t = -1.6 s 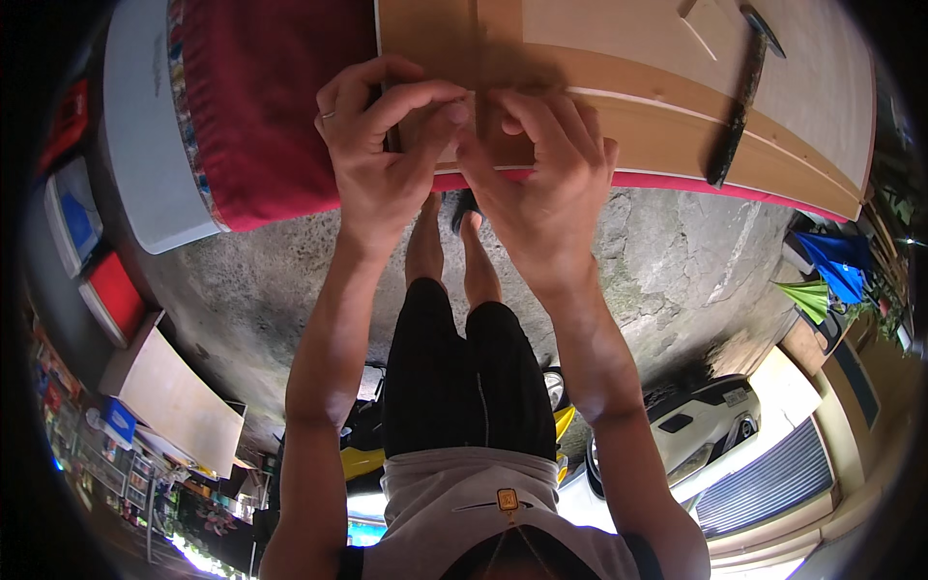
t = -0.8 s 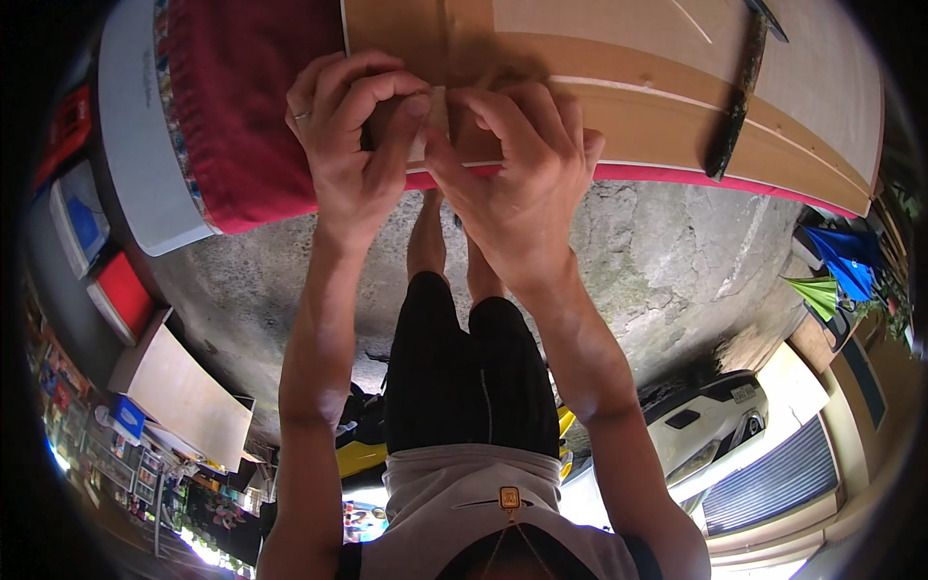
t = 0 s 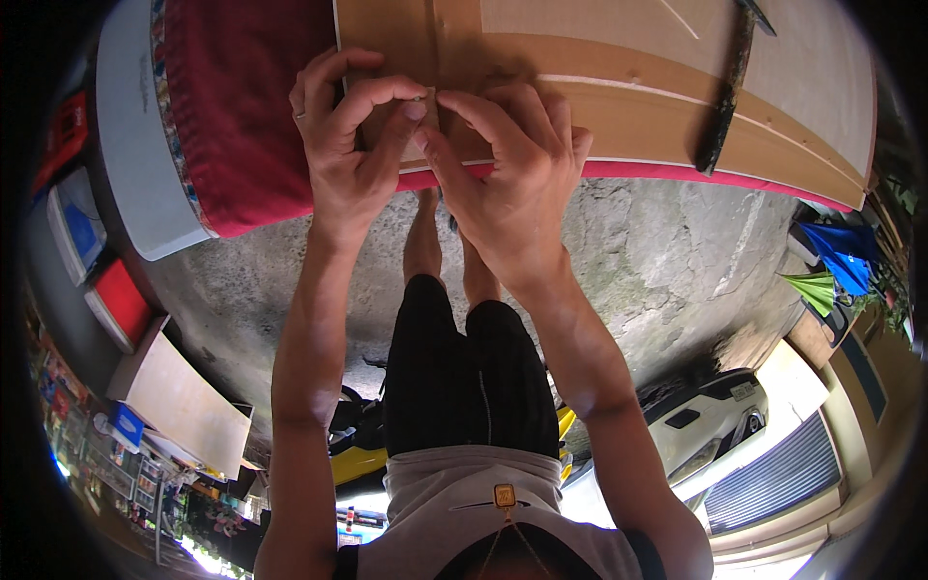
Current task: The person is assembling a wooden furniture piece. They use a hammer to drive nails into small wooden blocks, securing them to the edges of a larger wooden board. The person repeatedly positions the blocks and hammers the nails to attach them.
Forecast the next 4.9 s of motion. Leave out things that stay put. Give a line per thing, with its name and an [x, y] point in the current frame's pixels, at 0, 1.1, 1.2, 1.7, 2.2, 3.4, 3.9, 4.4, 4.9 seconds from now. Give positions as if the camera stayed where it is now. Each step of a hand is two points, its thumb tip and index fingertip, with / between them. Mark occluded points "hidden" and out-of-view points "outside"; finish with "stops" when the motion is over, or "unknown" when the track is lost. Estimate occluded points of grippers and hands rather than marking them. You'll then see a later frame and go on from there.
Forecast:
hammer with wooden handle: [732, 78] [765, 88] [726, 106] [559, 155] [526, 164] [539, 167] [525, 173] [515, 171] [608, 192]
left hand: [420, 107]/[417, 93] [422, 99]/[417, 89] [427, 101]/[422, 88] [434, 96]/[433, 87] [442, 100]/[437, 90] [429, 119]/[421, 102] [437, 122]/[417, 87] [441, 122]/[406, 94] [437, 126]/[411, 101]
right hand: [437, 134]/[447, 107] [746, 158]/[738, 137] [710, 201]/[694, 167] [575, 235]/[592, 175] [562, 236]/[565, 181] [549, 238]/[564, 187] [550, 237]/[564, 186] [549, 236]/[566, 190] [580, 248]/[611, 202]

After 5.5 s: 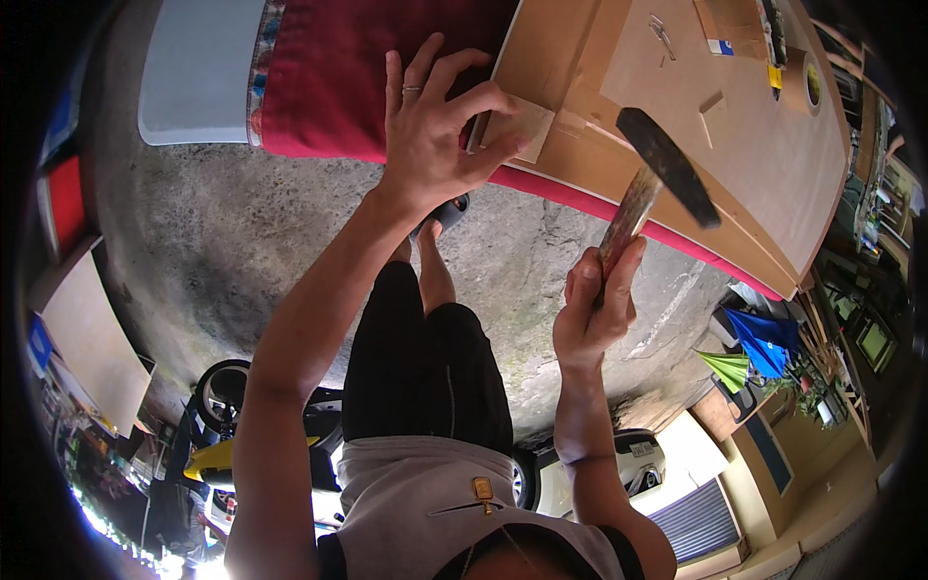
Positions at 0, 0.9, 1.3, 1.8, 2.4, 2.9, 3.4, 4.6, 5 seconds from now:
hammer with wooden handle: [632, 213] [682, 165] [688, 148] [687, 164] [687, 164] [687, 164] [687, 164] [567, 178] [560, 171]
small nail: hidden hidden hidden [663, 57] [504, 192] [515, 129] [505, 104] stops
left hand: [521, 140]/[504, 108] [511, 144]/[496, 87] [461, 161]/[483, 88] [470, 152]/[480, 89] [483, 200]/[492, 189] [495, 145]/[498, 128] [482, 113]/[488, 92] [489, 107]/[499, 93] [497, 113]/[499, 99]
right hand: [579, 255]/[617, 217] [669, 217]/[690, 189] [677, 154]/[695, 142] [654, 70]/[653, 70] [502, 202]/[503, 205] [553, 180]/[563, 168] [667, 212]/[693, 204] [557, 246]/[576, 198] [558, 247]/[576, 199]

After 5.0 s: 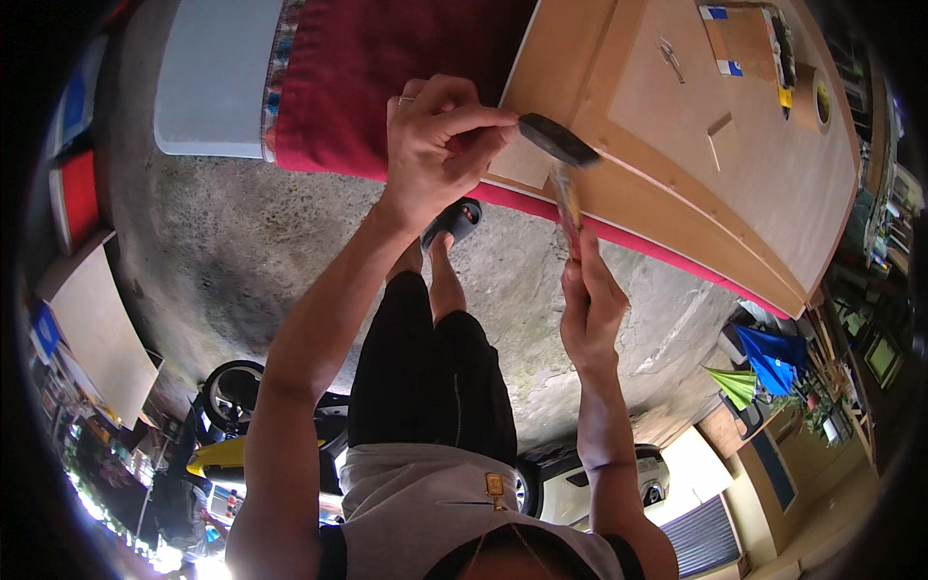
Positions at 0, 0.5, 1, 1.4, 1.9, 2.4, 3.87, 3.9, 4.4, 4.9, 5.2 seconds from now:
hammer with wooden handle: [567, 199] [556, 194] [590, 215] [553, 194] [606, 219] [602, 185] [624, 172] [564, 180] [616, 211] [594, 190] [603, 198]
left hand: [508, 135]/[510, 122] [508, 130]/[510, 119] [510, 148]/[493, 84] [513, 146]/[497, 89] [517, 147]/[501, 95] [522, 145]/[520, 119] [519, 145]/[495, 97] [519, 146]/[495, 98] [520, 145]/[496, 99] [518, 143]/[495, 103] [517, 145]/[493, 107]
right hand: [566, 267]/[584, 222] [569, 268]/[579, 222] [579, 279]/[598, 235] [573, 269]/[587, 226] [590, 282]/[614, 239] [618, 263]/[631, 216] [615, 261]/[627, 213] [606, 259]/[615, 211] [608, 273]/[623, 234] [605, 263]/[618, 224] [597, 258]/[611, 217]

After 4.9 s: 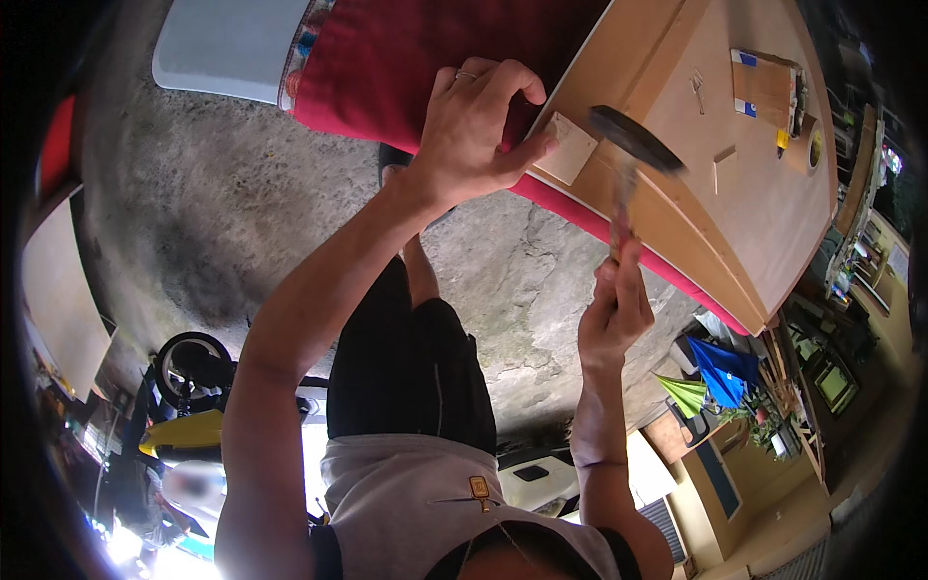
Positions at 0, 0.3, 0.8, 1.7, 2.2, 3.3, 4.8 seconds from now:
hammer with wooden handle: [624, 199] [633, 207] [613, 188] [729, 258] [760, 242] [770, 293] [762, 245]
small nail: hidden hidden hidden hidden [648, 74] [550, 254] [505, 149]
left hand: [545, 141]/[534, 97] [544, 143]/[531, 102] [545, 140]/[529, 102] [541, 127]/[553, 114] [629, 76]/[634, 73] [548, 273]/[536, 249] [495, 153]/[491, 145]
right hand: [609, 267]/[628, 232] [602, 261]/[626, 225] [598, 257]/[618, 219] [689, 280]/[714, 269] [686, 237]/[711, 227] [555, 251]/[552, 237] [730, 264]/[733, 234]

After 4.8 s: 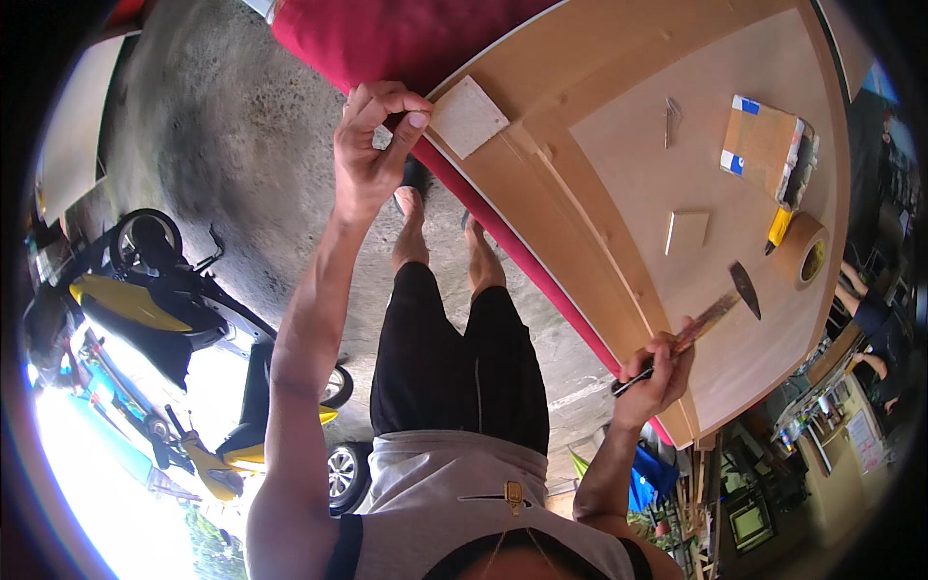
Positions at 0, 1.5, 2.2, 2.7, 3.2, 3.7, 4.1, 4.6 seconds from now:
hammer with wooden handle: [702, 323] [388, 189] [463, 196] [428, 191] [402, 180] [394, 182] [391, 205] [428, 179]
left hand: [425, 117]/[423, 108] [449, 117]/[446, 104] [457, 125]/[442, 94] [473, 133]/[438, 103] [476, 134]/[440, 108] [468, 140]/[441, 103] [468, 140]/[447, 103] [472, 138]/[450, 104]
right hand: [663, 346]/[682, 317] [534, 229]/[551, 169] [551, 243]/[574, 190] [540, 238]/[563, 184] [533, 228]/[548, 171] [533, 232]/[556, 173] [541, 254]/[573, 194] [540, 244]/[570, 191]

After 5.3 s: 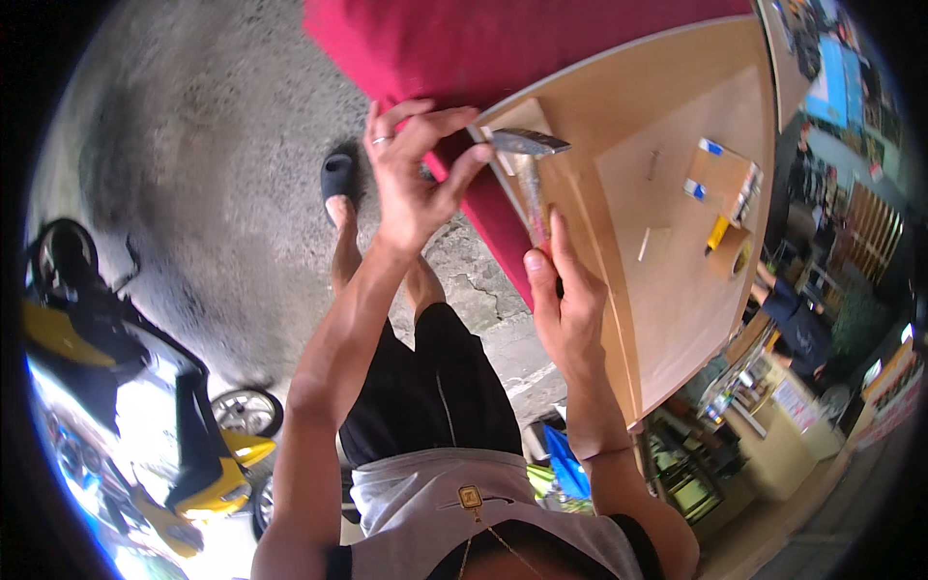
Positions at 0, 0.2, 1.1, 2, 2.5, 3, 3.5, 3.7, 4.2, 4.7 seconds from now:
hammer with wooden handle: [532, 196] [585, 252] [596, 292] [639, 252] [623, 223] [605, 237] [566, 235] [564, 245] [606, 260] [611, 241]
small nail: hidden hidden hidden [567, 291] [552, 285] [507, 164] [513, 165] [516, 166] stops
left hand: [484, 154]/[468, 117] [522, 142]/[532, 113] [636, 156]/[638, 145] [557, 297]/[563, 285] [550, 294]/[546, 280] [504, 174]/[498, 156] [510, 178]/[504, 154] [512, 178]/[505, 156] [513, 174]/[509, 159] [517, 181]/[511, 151]
right hand: [532, 257]/[551, 209] [566, 290]/[591, 257] [582, 326]/[605, 309] [560, 295]/[586, 279] [553, 284]/[585, 252] [570, 277]/[567, 266] [559, 284]/[561, 259] [558, 283]/[568, 247] [566, 296]/[585, 255] [580, 291]/[601, 252]

